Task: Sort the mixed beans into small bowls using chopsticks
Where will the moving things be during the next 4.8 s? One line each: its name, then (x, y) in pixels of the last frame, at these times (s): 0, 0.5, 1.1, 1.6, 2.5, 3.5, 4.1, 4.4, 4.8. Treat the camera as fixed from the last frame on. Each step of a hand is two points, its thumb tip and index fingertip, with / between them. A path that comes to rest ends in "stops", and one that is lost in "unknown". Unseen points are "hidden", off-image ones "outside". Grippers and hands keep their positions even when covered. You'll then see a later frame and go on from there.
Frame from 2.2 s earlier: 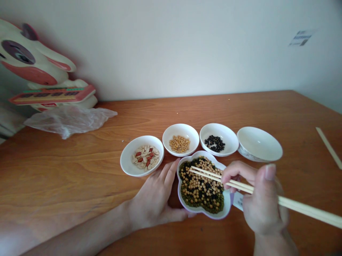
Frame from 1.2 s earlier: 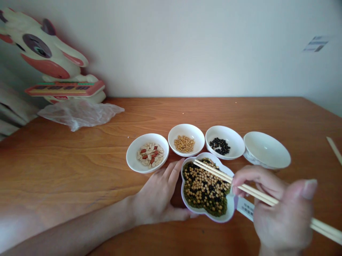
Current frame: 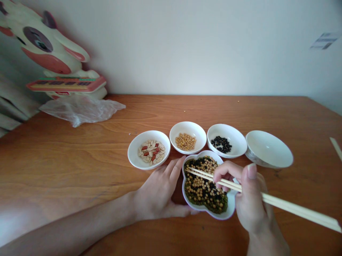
pair of wooden chopsticks: (250, 192) (254, 193) (250, 194) (265, 196) (277, 199) (268, 201) (262, 200) stops
right hand: (250, 168)/(216, 188) (255, 168)/(217, 189) (249, 169)/(216, 189) (305, 180)/(231, 187) (306, 180)/(239, 188) (269, 174)/(233, 201) (255, 169)/(226, 199) (252, 170)/(226, 199) (252, 171)/(227, 201)

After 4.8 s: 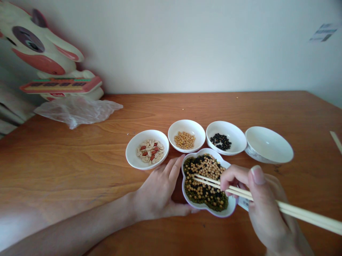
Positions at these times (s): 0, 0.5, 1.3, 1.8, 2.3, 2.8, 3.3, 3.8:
pair of wooden chopsticks: (262, 200) (261, 198) (264, 201) (261, 197) (261, 196) (262, 197) (262, 195) (282, 193)
right hand: (252, 168)/(226, 199) (253, 168)/(225, 198) (255, 170)/(228, 198) (252, 166)/(227, 196) (251, 165)/(228, 194) (251, 166)/(228, 193) (253, 164)/(225, 192) (325, 174)/(245, 174)

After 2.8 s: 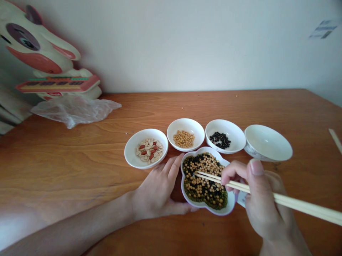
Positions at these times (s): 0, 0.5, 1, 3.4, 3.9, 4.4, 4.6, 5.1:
pair of wooden chopsticks: (261, 193) (260, 192) (281, 189) hidden (284, 197) (288, 197) (293, 199) (271, 186)
right hand: (249, 163)/(226, 191) (251, 160)/(224, 189) (323, 170)/(244, 171) unknown

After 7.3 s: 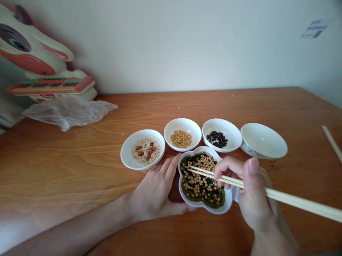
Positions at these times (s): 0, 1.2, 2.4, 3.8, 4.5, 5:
pair of wooden chopsticks: (254, 188) (264, 182) (262, 182) (263, 183) (262, 183) (281, 188)
right hand: (251, 163)/(219, 187) (297, 162)/(227, 167) (284, 157)/(224, 166) (282, 156)/(225, 166) (286, 157)/(226, 166) (316, 163)/(239, 172)

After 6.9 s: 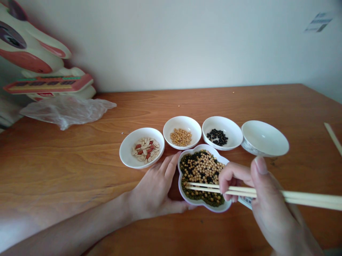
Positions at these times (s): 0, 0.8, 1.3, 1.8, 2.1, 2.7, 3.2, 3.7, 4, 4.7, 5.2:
pair of wooden chopsticks: (264, 194) (253, 190) (276, 188) (266, 183) (265, 182) (269, 184) (258, 190) (251, 187) (258, 188) (261, 180) (271, 186)
right hand: (258, 163)/(228, 200) (246, 158)/(219, 196) (330, 171)/(237, 173) (293, 157)/(227, 167) (293, 157)/(226, 165) (304, 157)/(229, 170) (255, 161)/(220, 192) (248, 159)/(217, 191) (266, 159)/(220, 187) (292, 157)/(224, 165) (305, 161)/(229, 171)

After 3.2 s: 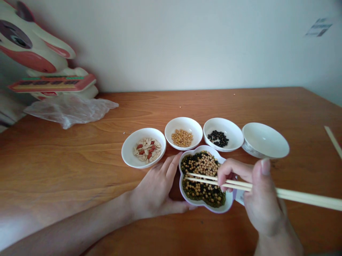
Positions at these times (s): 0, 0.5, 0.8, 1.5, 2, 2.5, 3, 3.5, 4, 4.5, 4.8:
pair of wooden chopsticks: (261, 189) (254, 187) (261, 187) (264, 180) (274, 186) (262, 186) (258, 184) (261, 186) (291, 184) (329, 202) (333, 200)
left hand: (194, 207)/(189, 154) (193, 206)/(188, 154) (193, 209)/(187, 154) (193, 208)/(187, 155) (193, 207)/(187, 154) (193, 209)/(187, 153) (191, 205)/(185, 152) (194, 211)/(187, 154) (193, 213)/(190, 156) (188, 216)/(188, 154) (187, 215)/(189, 157)
right hand: (258, 161)/(223, 192) (251, 160)/(220, 191) (268, 160)/(223, 187) (294, 158)/(227, 166) (306, 162)/(232, 171) (272, 160)/(223, 180) (270, 160)/(220, 178) (277, 161)/(222, 178) (315, 152)/(245, 175) outside/(269, 188) outside/(279, 185)

